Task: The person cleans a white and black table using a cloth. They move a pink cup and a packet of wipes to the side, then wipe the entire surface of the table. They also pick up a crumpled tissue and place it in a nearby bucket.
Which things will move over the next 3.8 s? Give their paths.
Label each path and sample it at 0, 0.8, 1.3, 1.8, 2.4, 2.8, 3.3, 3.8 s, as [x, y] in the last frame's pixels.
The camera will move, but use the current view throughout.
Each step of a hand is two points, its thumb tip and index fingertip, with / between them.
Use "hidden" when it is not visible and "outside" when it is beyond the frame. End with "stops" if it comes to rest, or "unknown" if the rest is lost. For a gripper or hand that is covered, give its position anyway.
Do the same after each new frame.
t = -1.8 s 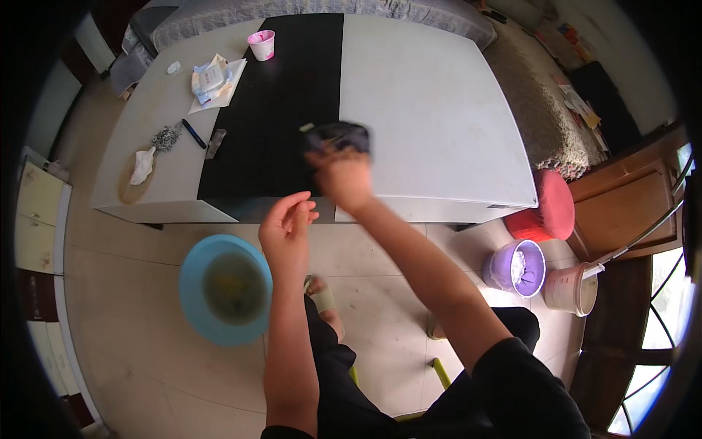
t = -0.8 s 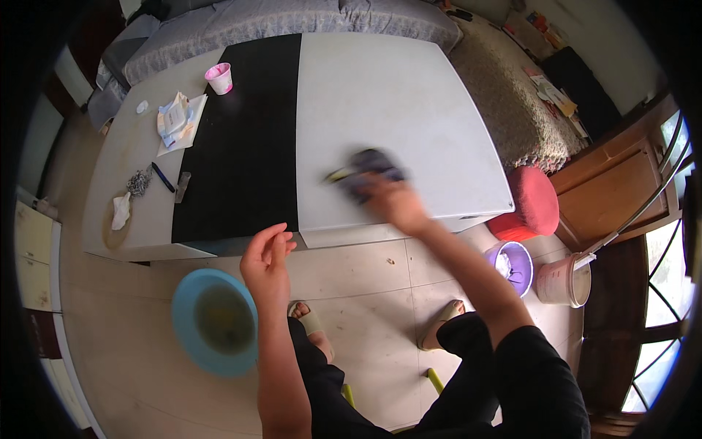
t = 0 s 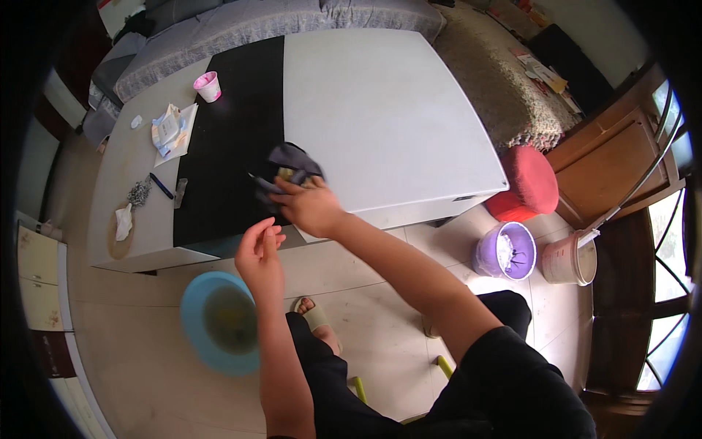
dark grey and yellow cloth: [287, 173] [435, 176] [436, 192] [433, 179] [439, 145] [425, 84] [389, 64] [302, 62]
green stool: [410, 412] [378, 409] [395, 379] [372, 318] [417, 342] stops
left hand: [269, 227]/[271, 219] [406, 415]/[396, 421] [407, 372]/[393, 373] [388, 301]/[380, 305] [306, 183]/[306, 182] [294, 142]/[295, 140] [265, 159]/[248, 145] [263, 157]/[248, 145]
right hand: [286, 209]/[276, 195] [420, 203]/[417, 186] [425, 229]/[422, 203] [417, 211]/[416, 189] [422, 158]/[419, 146] [412, 89]/[412, 82] [390, 71]/[388, 69] [297, 74]/[297, 71]

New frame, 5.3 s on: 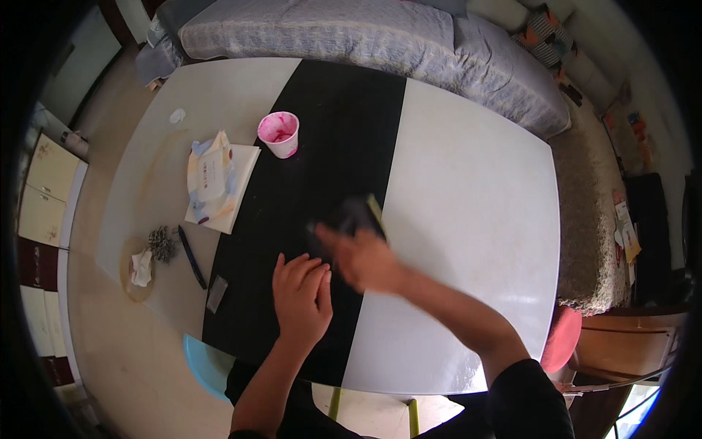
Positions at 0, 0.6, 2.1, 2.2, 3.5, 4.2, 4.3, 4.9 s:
dark grey and yellow cloth: [353, 224] [308, 217] [278, 285] [282, 267] [427, 241] [434, 258] stops
wipes packet with white booklet: [216, 180] [216, 180] [216, 180] [216, 180] [216, 180] [227, 182] [227, 178] [235, 204]
small silver foil pack: [216, 294] hidden [183, 283] [185, 285] [224, 278] [215, 282] stops
left hand: [328, 276]/[326, 268] [224, 289]/[225, 289] [198, 284]/[179, 274] [199, 282]/[179, 269] [213, 272]/[199, 262] [232, 194]/[205, 151] [225, 184]/[199, 158] [225, 199]/[219, 198]
right hand: [346, 255]/[339, 242] [293, 245]/[285, 224] [268, 302]/[249, 284] [271, 293]/[255, 273] [394, 243]/[399, 221] [414, 274]/[414, 252] stops

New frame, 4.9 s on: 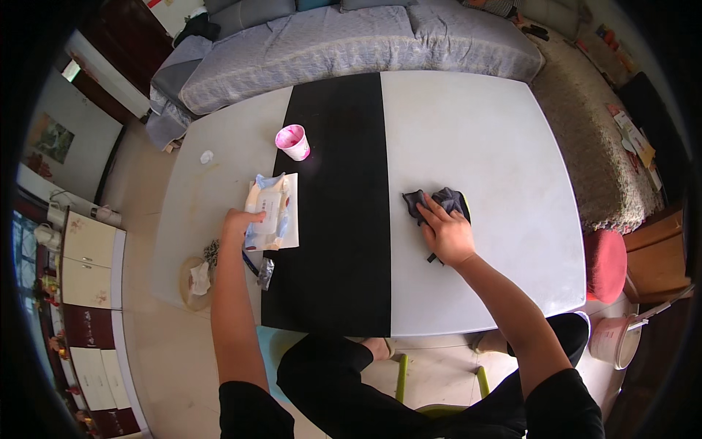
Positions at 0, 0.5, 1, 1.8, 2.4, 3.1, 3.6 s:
dark grey and yellow cloth: [439, 207] [440, 207] [439, 209] [442, 210] [375, 283] [426, 262] [391, 277]
pink and white cup: [293, 143] [293, 143] [293, 143] [343, 122] stops
wipes packet with white booklet: [271, 212] [344, 169] [342, 177] stops
left hand: [262, 213]/[257, 215] [335, 174]/[332, 166] [334, 181]/[326, 177] [355, 134]/[313, 100] [247, 326]/[234, 316] [273, 408]/[269, 404] [297, 408]/[295, 403]
right hand: [427, 226]/[422, 207] [427, 227]/[422, 209] [427, 230]/[422, 210] [430, 232]/[423, 211] [365, 299]/[354, 283] [410, 270]/[407, 252] [380, 300]/[371, 282]

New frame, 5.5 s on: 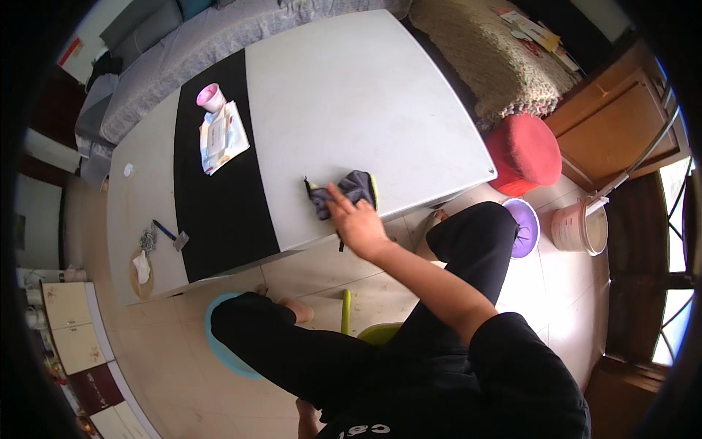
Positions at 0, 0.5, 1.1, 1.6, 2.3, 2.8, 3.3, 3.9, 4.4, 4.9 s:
dark grey and yellow cloth: [347, 193] [360, 177] [479, 136] [434, 144] [418, 160] [461, 143] [372, 187] [328, 199] [407, 183] [371, 182]
left hand: [308, 385]/[311, 386] [294, 388]/[294, 388] [289, 390]/[286, 386] [217, 361]/[216, 357] [232, 345]/[231, 336] [259, 335]/[260, 326] [280, 317]/[283, 308] [313, 305]/[317, 296] [359, 293]/[363, 287] [323, 298]/[324, 289]
right hand: [346, 218]/[331, 200] [342, 211]/[328, 194] [479, 145]/[480, 141] [405, 155]/[404, 141] [393, 187]/[393, 171] [458, 148]/[458, 144] [380, 200]/[377, 197] [337, 216]/[337, 212] [406, 203]/[404, 198] [364, 203]/[362, 200]

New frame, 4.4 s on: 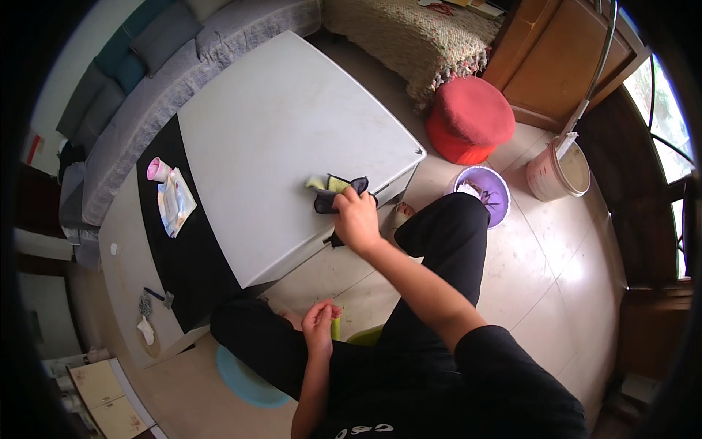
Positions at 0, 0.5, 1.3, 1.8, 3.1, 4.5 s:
dark grey and yellow cloth: [338, 192] [305, 202] [328, 139] [333, 122] [346, 134] [326, 86]
left hand: [327, 308]/[330, 301] [294, 321]/[294, 312] [222, 309]/[221, 305] [218, 313]/[219, 310] [217, 316]/[221, 314] [218, 318]/[222, 318]
right hand: [344, 211]/[339, 208] [304, 224]/[303, 221] [328, 152]/[326, 145] [333, 133]/[323, 122] [347, 146]/[341, 145] [319, 91]/[324, 91]

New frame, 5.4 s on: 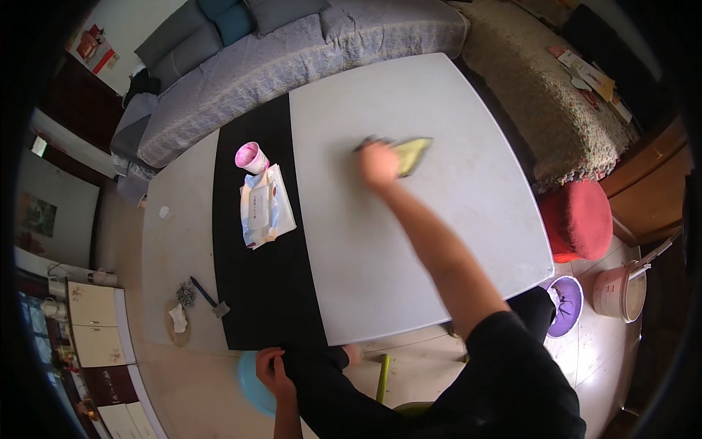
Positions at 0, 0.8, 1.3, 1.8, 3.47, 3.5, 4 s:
dark grey and yellow cloth: [400, 155] [364, 173] [473, 145] [460, 152] [331, 153] [327, 167] [355, 227]
right hand: [369, 155]/[371, 157] [338, 185]/[341, 180] [458, 152]/[460, 155] [458, 156]/[461, 155] [317, 163]/[319, 164] [312, 176]/[315, 177] [349, 239]/[340, 235]

